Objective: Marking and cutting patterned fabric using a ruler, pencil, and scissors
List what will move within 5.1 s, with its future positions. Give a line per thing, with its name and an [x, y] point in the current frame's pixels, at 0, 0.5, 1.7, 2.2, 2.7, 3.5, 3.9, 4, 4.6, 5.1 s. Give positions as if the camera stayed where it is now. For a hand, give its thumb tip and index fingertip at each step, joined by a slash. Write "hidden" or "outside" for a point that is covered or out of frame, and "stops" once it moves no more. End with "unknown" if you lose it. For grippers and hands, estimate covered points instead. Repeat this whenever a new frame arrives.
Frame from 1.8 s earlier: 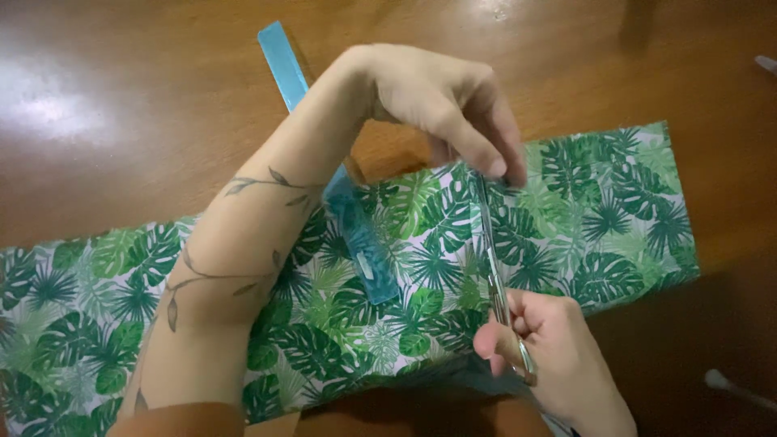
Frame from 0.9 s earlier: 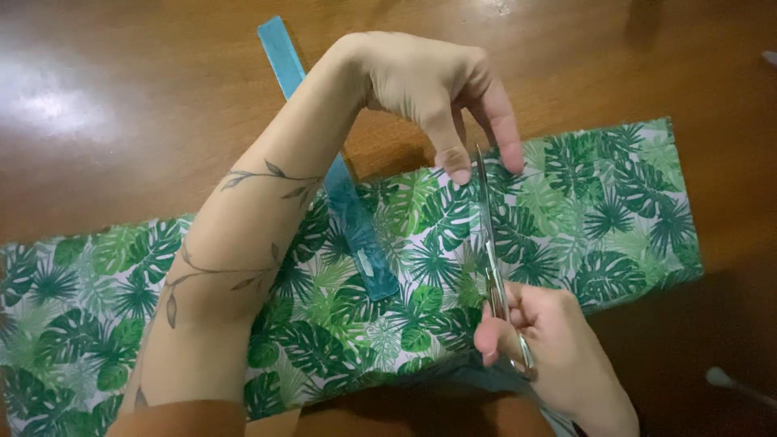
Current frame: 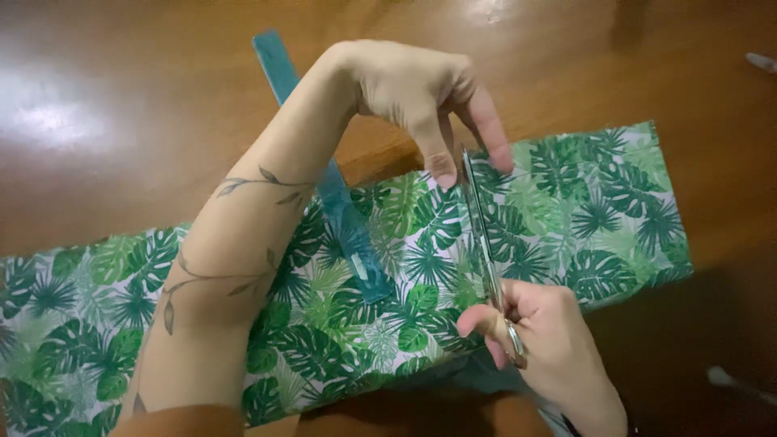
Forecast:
metal scissors: [490, 273] [657, 214] [497, 158] [486, 101] outside [575, 294] [738, 287] [776, 328] outside [714, 305]
large leaf-print fabric sheet: [294, 316] [289, 319] [255, 372] [250, 385] [218, 360] stops
leaf-print fabric panel: [585, 218] [585, 218] [585, 218] [585, 218] [585, 218] [585, 218] [585, 218] [585, 218] [576, 279] [636, 285]
left hand: [443, 189]/[508, 169] [448, 186]/[481, 175] [351, 341]/[336, 237] [347, 304]/[332, 193] outside outside outside [334, 132]/[335, 89] [487, 296]/[453, 276] [558, 301]/[522, 298]
right hand: [461, 310]/[474, 342] [603, 259]/[576, 267] [467, 197]/[493, 193] [452, 115]/[498, 134] outside [508, 301]/[513, 322] [661, 327]/[682, 352] [706, 372]/[743, 417] [775, 408]/outside [732, 338]/[762, 319]

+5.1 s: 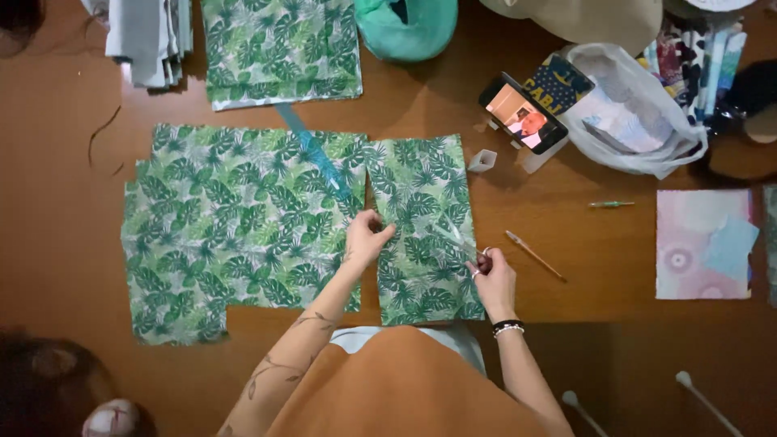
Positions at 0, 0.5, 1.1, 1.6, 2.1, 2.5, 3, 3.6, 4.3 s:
metal scissors: [465, 249] [459, 197] [404, 339] [401, 309] [401, 308] [401, 310] [402, 311] [404, 299] [404, 301]
leaf-print fabric panel: [425, 228] [379, 241] [403, 230] [401, 228] [402, 227] [401, 228] [402, 230] stops
left hand: [394, 229]/[382, 225] [358, 271]/[344, 270] [389, 275]/[388, 283] [389, 276]/[387, 283] [391, 277]/[389, 285] [390, 277]/[389, 285] [391, 279]/[389, 287] [391, 284]/[388, 292] [390, 287]/[386, 296]
right hand: [466, 264]/[481, 259] [456, 219]/[475, 212] [388, 366]/[396, 370] [382, 331]/[389, 340] [382, 328]/[392, 337] [382, 328]/[394, 339] [379, 327]/[396, 345] [381, 317]/[391, 331] [385, 316]/[393, 326]

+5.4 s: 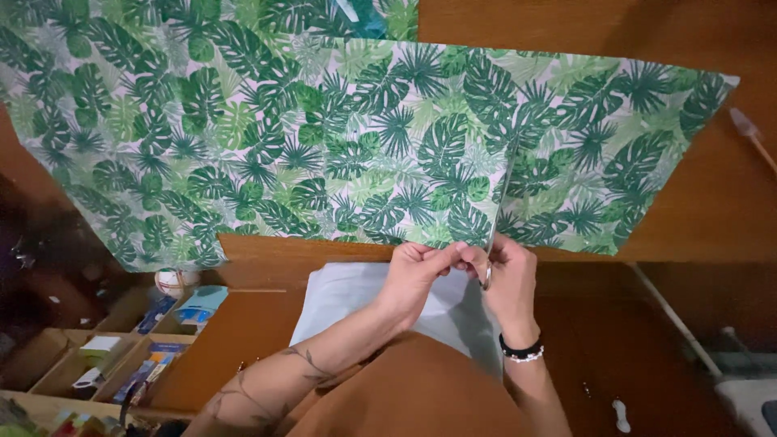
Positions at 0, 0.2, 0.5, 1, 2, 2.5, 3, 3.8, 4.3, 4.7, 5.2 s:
metal scissors: [494, 218] [497, 215] [502, 206] [507, 197] [521, 164] [520, 164] [522, 153] [561, 229] [514, 253] [416, 331] [418, 304]
leaf-print fabric panel: [486, 146] [489, 146] [483, 146] [475, 154] [444, 159] [437, 161] [432, 161] [441, 150] stops
left hand: [462, 249]/[459, 255] [460, 248]/[458, 254] [461, 253]/[458, 258] [464, 262]/[459, 266] [462, 271]/[458, 273] [462, 270]/[458, 272] [462, 269]/[458, 272] [337, 223]/[318, 194] [353, 224]/[345, 205] [328, 237]/[327, 217] [330, 258]/[334, 235]
right hand: [456, 244]/[471, 264] [459, 241]/[474, 269] [463, 244]/[484, 263] [464, 230]/[484, 257] [481, 198]/[500, 224] [473, 196]/[495, 227] [473, 187]/[495, 220] [499, 227]/[527, 234] [465, 245]/[485, 260] [404, 352]/[404, 357] [399, 342]/[411, 345]

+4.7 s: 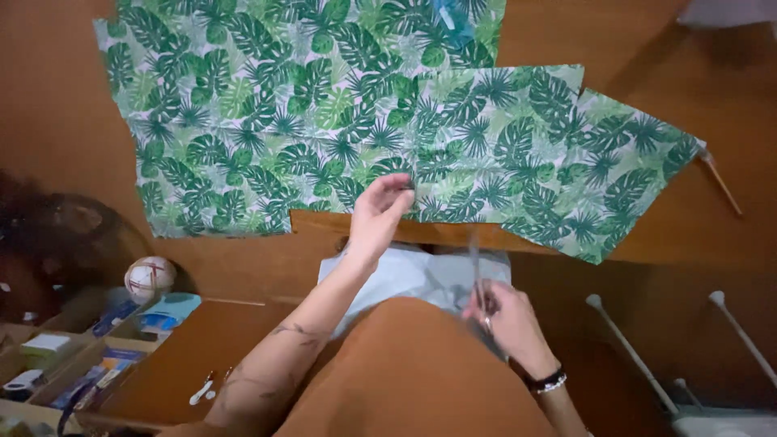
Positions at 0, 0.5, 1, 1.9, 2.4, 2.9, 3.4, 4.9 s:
metal scissors: [480, 285] [475, 268] [459, 273] [441, 259] [441, 259] [442, 265] [439, 239] [438, 222]
narrow leaf-print fabric strip: hidden hidden hidden hidden hidden hidden [427, 208] [422, 181]
left hand: [413, 193]/[410, 179] [412, 213]/[410, 198] [431, 206]/[425, 200] [431, 213]/[422, 208] [431, 213]/[422, 210] [428, 212]/[421, 209] [428, 220]/[421, 216] [424, 180]/[415, 172]
right hand: [469, 304]/[468, 309] [459, 301]/[468, 306] [440, 314]/[457, 312] [417, 284]/[432, 291] [416, 282]/[437, 294] [417, 296]/[433, 301] [414, 268]/[429, 275] [415, 255]/[427, 264]

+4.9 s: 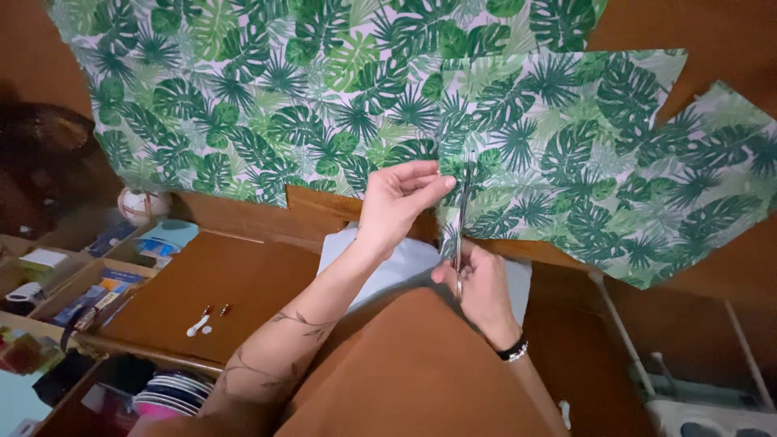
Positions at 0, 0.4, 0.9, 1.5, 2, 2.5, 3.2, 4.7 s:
metal scissors: [461, 231] [461, 228] [458, 227] [460, 213] [461, 210] [464, 187] [460, 168] [458, 149]
leaf-print fabric panel: [546, 146] [547, 145] [544, 146] [543, 145] [542, 143] [547, 143] [548, 134] [547, 129]
narrow leaf-print fabric strip: [450, 182] [449, 180] [446, 166] [443, 164] [442, 158] [444, 149] [436, 144] [427, 138]
left hand: [453, 183]/[442, 167] [452, 185]/[441, 170] [451, 159]/[437, 144] [450, 159]/[435, 149] [446, 142]/[432, 131] [445, 130]/[433, 117] [439, 125]/[428, 114] [444, 102]/[434, 60]
right hand: [428, 269]/[440, 279] [425, 263]/[442, 280] [425, 268]/[447, 284] [429, 248]/[450, 263] [430, 249]/[453, 267] [434, 236]/[458, 242] [434, 214]/[453, 230] [426, 196]/[450, 208]

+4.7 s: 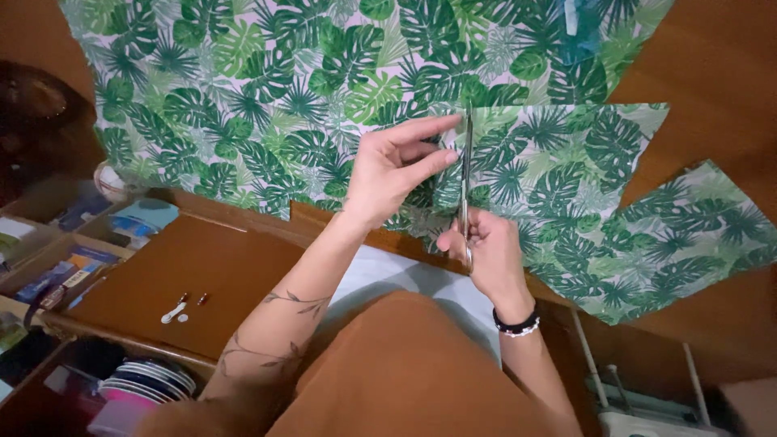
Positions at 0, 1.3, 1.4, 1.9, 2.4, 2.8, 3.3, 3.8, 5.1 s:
metal scissors: [465, 197] [462, 183] [488, 186] [523, 119] [550, 156] [555, 123] [555, 123] [548, 130] [428, 308]
leaf-print fabric panel: [546, 182] [546, 174] [534, 190] [534, 190] [534, 190] [534, 190] [534, 190] [521, 202] [466, 224]
narrow leaf-print fabric strip: [439, 188] [430, 165] [424, 164] [462, 206] [633, 184] hidden hidden hidden hidden
left hand: [459, 157]/[455, 118] [442, 151]/[433, 103] [426, 143]/[415, 96] [481, 192]/[472, 112] [673, 155]/[706, 34] unknown
right hand: [430, 234]/[451, 245] [426, 211]/[459, 238] [448, 201]/[481, 228] [526, 171]/[539, 174] [560, 196]/[564, 188] [654, 258]/[658, 243] [751, 261]/[754, 250] [563, 202]/[595, 188] [399, 329]/[399, 337]

